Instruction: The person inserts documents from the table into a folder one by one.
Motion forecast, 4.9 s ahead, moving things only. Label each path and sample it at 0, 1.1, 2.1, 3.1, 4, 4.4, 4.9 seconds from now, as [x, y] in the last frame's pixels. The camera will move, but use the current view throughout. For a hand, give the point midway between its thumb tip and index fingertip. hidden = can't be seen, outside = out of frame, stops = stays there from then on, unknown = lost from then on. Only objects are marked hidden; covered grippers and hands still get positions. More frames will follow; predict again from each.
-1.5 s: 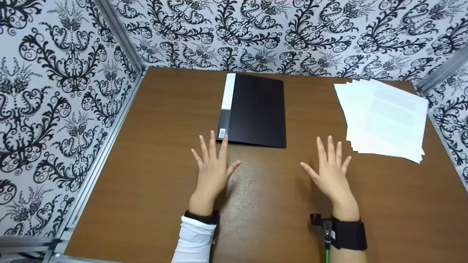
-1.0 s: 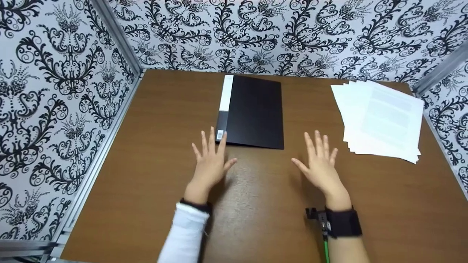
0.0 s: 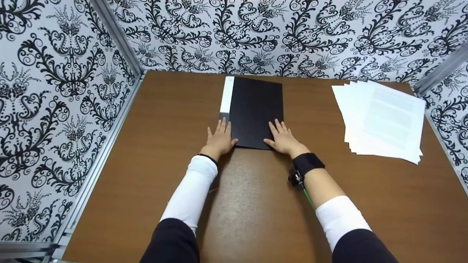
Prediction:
black folder with metal clip: [252, 113] [262, 135] [274, 162] [278, 155] [278, 154] [273, 155] [271, 155]
left hand: [236, 133] [246, 163] [259, 195] [257, 183] [254, 179] [239, 175] [238, 178]
right hand: [269, 133] [280, 160] [292, 198] [317, 183] [302, 192] stops

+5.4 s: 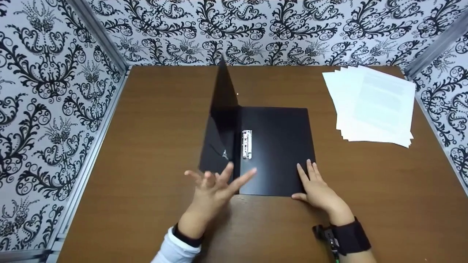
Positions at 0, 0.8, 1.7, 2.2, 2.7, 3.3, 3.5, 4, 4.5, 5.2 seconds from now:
black folder with metal clip: [256, 148] [239, 147] stops
left hand: [231, 174] [221, 167] [235, 174] [243, 174] stops
right hand: [296, 182] [296, 182] [296, 181] [295, 181] [293, 171] [254, 139] [247, 139] [247, 146] stops

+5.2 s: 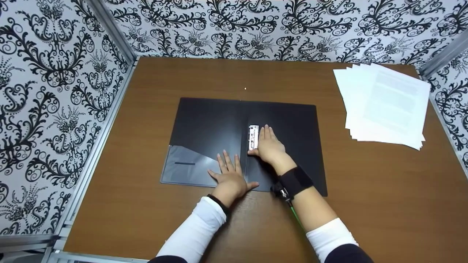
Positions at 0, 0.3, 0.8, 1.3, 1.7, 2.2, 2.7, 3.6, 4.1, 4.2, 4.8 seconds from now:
right hand: [257, 143] [257, 143] [256, 144] [256, 143] [253, 139] [251, 144] [253, 144] [253, 121] [251, 115] stops

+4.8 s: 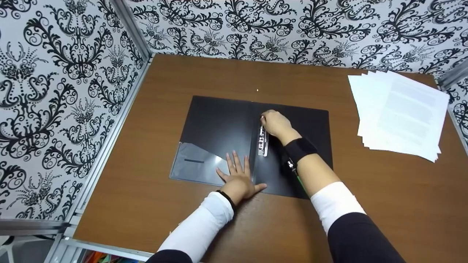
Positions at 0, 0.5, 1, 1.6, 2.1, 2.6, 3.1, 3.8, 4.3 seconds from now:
left hand: [259, 173] [258, 173] [258, 173] [254, 166] [250, 156] stops
right hand: [264, 119] [274, 119] [292, 145] [294, 171] [294, 171] [293, 170] [321, 149] [431, 148] [429, 155]

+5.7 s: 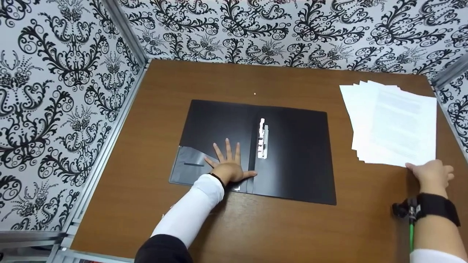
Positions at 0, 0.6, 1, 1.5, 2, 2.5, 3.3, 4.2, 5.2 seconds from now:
printed white paper sheet: [402, 126] [404, 133] [405, 133] [406, 134] [406, 129] [408, 111] [350, 124] [313, 145] [299, 149]
right hand: [422, 169] [431, 172] [440, 171] [445, 177] [446, 169] [440, 161] [384, 177] [344, 191] [332, 191]

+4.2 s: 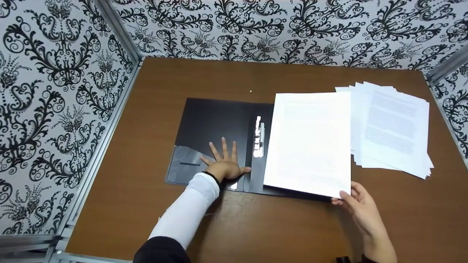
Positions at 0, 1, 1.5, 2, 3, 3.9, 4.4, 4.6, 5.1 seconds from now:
printed white paper sheet: [309, 143] [296, 147] [294, 149] stops
right hand: [341, 189] [329, 188] [331, 184] [331, 184] [330, 187] [360, 169] [403, 158] [414, 161] [420, 168]

